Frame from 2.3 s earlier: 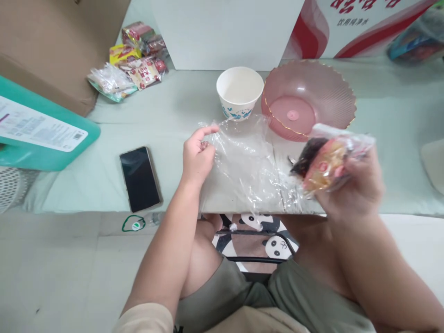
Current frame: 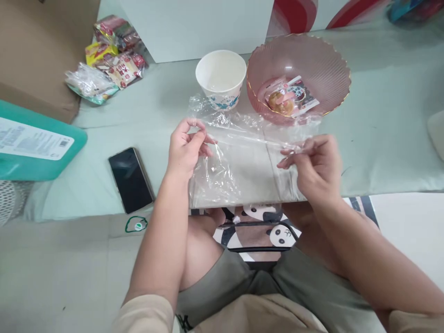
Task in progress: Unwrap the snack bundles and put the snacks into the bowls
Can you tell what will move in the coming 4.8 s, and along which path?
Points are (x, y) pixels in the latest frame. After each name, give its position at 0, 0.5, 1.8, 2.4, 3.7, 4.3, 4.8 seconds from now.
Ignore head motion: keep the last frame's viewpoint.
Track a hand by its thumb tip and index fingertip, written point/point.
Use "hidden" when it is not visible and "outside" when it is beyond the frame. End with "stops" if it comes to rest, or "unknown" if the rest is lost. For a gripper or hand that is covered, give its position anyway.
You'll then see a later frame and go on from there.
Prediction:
clear plastic wrap: (246, 153) (254, 155) (249, 158) (249, 151) (247, 152) (242, 152) (243, 187)
left hand: (210, 129)/(202, 129) (206, 124)/(198, 132) (214, 143)/(209, 118) (210, 141)/(198, 113) (212, 140)/(201, 125) (200, 125)/(192, 129) (236, 151)/(224, 121)
right hand: (291, 149)/(300, 154) (285, 153)/(293, 154) (286, 161)/(288, 145) (289, 157)/(300, 152) (283, 162)/(290, 151) (282, 174)/(277, 175) (261, 181)/(254, 158)

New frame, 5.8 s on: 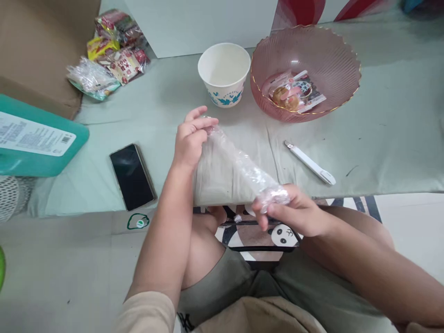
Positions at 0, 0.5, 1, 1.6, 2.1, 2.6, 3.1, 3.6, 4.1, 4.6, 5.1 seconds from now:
clear plastic wrap: (243, 166) (292, 150) (254, 186) (280, 168) (273, 164) (266, 166) (236, 137) (209, 114) hidden hidden hidden
left hand: (210, 128)/(216, 123) (252, 182)/(248, 186) (259, 201)/(262, 201) (264, 173)/(261, 176) (273, 175)/(283, 166) (271, 178)/(272, 164) (252, 140)/(242, 136) (217, 112)/(213, 117) (196, 43)/(177, 15) (181, 127)/(199, 140) (118, 142)/(128, 146)
right hand: (263, 208)/(251, 213) (332, 135)/(298, 123) (271, 177)/(279, 188) (276, 182)/(269, 198) (271, 176)/(270, 193) (265, 173)/(266, 194) (261, 168)/(250, 168) (237, 177)/(228, 175) (237, 178)/(228, 177) (236, 180)/(246, 190) (142, 118)/(127, 103)

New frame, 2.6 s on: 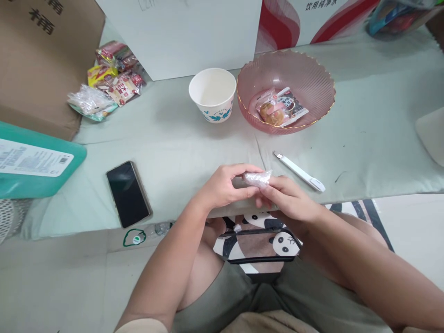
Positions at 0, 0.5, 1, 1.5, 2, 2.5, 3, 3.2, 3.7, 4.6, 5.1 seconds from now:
clear plastic wrap: (257, 179) (227, 152) (201, 132) hidden hidden hidden hidden hidden hidden hidden hidden
clear plastic wrap: (92, 102) (92, 102) (92, 102) (92, 102) (92, 102) (92, 102) (89, 113) (109, 130) (220, 180) (243, 167) (244, 167)
green nut packet with small cracker packet: (96, 110) (96, 110) (96, 110) (96, 110) (96, 110) (96, 110) (88, 117) (110, 134) (220, 186) (240, 171) (241, 169)
left hand: (261, 190)/(262, 176) (241, 155)/(233, 150) (208, 130)/(204, 134) (186, 73)/(167, 53) (174, 146)/(192, 157) (115, 163)/(124, 167) (108, 169)/(115, 178) (89, 174)/(111, 182) (195, 154)/(193, 161) (240, 173)/(239, 161) (243, 170)/(238, 157)
right hand: (255, 186)/(259, 206) (252, 180)/(243, 180) (231, 189)/(222, 188) (231, 190)/(222, 189) (230, 193)/(239, 202) (138, 138)/(124, 125) (98, 128)/(86, 118) (125, 144)/(104, 136) (225, 201)/(221, 179) (271, 174)/(268, 160) (291, 174)/(294, 176)

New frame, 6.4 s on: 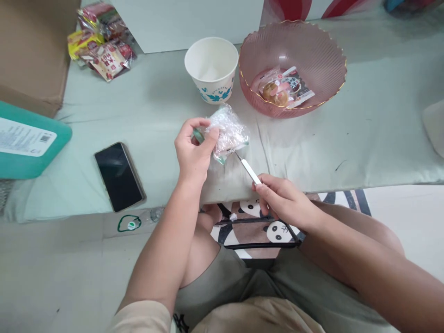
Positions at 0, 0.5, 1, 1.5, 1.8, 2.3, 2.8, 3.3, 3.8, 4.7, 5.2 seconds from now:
clear plastic wrap: (225, 132) (239, 149) (251, 156) (245, 163) (237, 155) (246, 155) (244, 157) (242, 160) (241, 162) (236, 163) (237, 167)
green nut packet with small cracker packet: (223, 139) (237, 153) (246, 157) (241, 166) (239, 159) (250, 159) (248, 161) (250, 161) (251, 162) (251, 162) (232, 160)
white utility knife: (253, 176) (310, 148) (310, 153) stops
left hand: (217, 128)/(208, 126) (228, 142)/(229, 140) (242, 151)/(242, 144) (235, 147)/(234, 146) (206, 123)/(202, 138) (184, 124)/(182, 140) (222, 142)/(223, 141) (198, 125)/(197, 126) (209, 136)/(211, 132) (201, 135)/(195, 123) (198, 151)/(210, 143)
right hand: (254, 184)/(257, 196) (310, 154)/(306, 148) (263, 176)/(255, 170) (270, 182)/(256, 185) (286, 174)/(270, 179) (309, 165)/(298, 168) (271, 168)/(261, 157) (279, 164)/(270, 169) (267, 180)/(276, 190) (269, 170)/(256, 164) (253, 172)/(230, 151)

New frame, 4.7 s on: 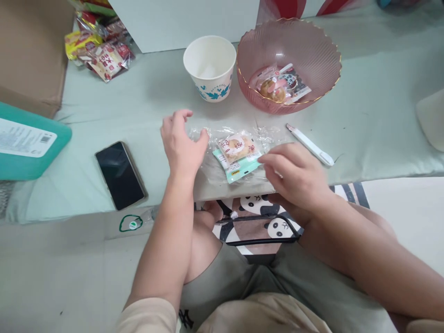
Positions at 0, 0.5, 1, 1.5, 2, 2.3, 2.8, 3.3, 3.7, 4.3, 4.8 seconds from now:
clear plastic wrap: (236, 157) (237, 163) (231, 160) (233, 167) (233, 170) (232, 170) (236, 160) (252, 146) (254, 150) (252, 167) (253, 161)
green nut packet with small cracker packet: (239, 156) (232, 157) (239, 151) (260, 141) (255, 155) (247, 157) (282, 143) (318, 31) (288, 71) stops
left hand: (201, 133)/(195, 120) (198, 149)/(210, 140) (189, 150)/(203, 141) (199, 140)/(204, 136) (201, 139)/(206, 135) (205, 139)/(211, 136) (202, 139)/(209, 134) (203, 138)/(210, 134) (205, 141)/(210, 134) (205, 148)/(220, 132) (195, 141)/(193, 114)
right hand: (268, 164)/(256, 159) (252, 167)/(229, 148) (257, 160)/(236, 142) (276, 140)/(279, 156) (271, 157)/(258, 166) (258, 155)/(247, 168) (294, 142)/(293, 162) (328, 24)/(333, 34) (310, 77)/(301, 55) (285, 149)/(288, 131) (292, 134)/(307, 114)

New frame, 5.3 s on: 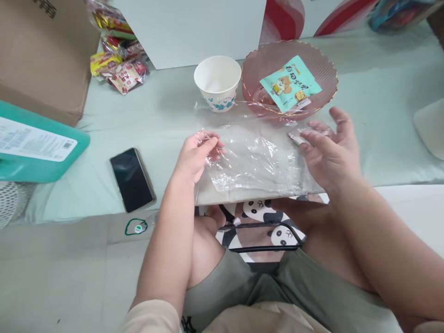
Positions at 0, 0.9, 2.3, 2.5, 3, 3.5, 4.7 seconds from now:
clear plastic wrap: (255, 155) (255, 164) (250, 160) (250, 164) (248, 156) (253, 151) (255, 154)
left hand: (218, 140)/(216, 139) (206, 124)/(202, 126) (214, 143)/(202, 124) (214, 143)/(204, 137) (211, 142)/(201, 135) (197, 124)/(200, 139) (208, 133)/(203, 139)
right hand: (302, 137)/(320, 115) (289, 143)/(291, 144) (288, 151)/(294, 137) (285, 154)/(295, 149) (291, 147)/(300, 145) (327, 130)/(313, 142) (305, 133)/(303, 144)

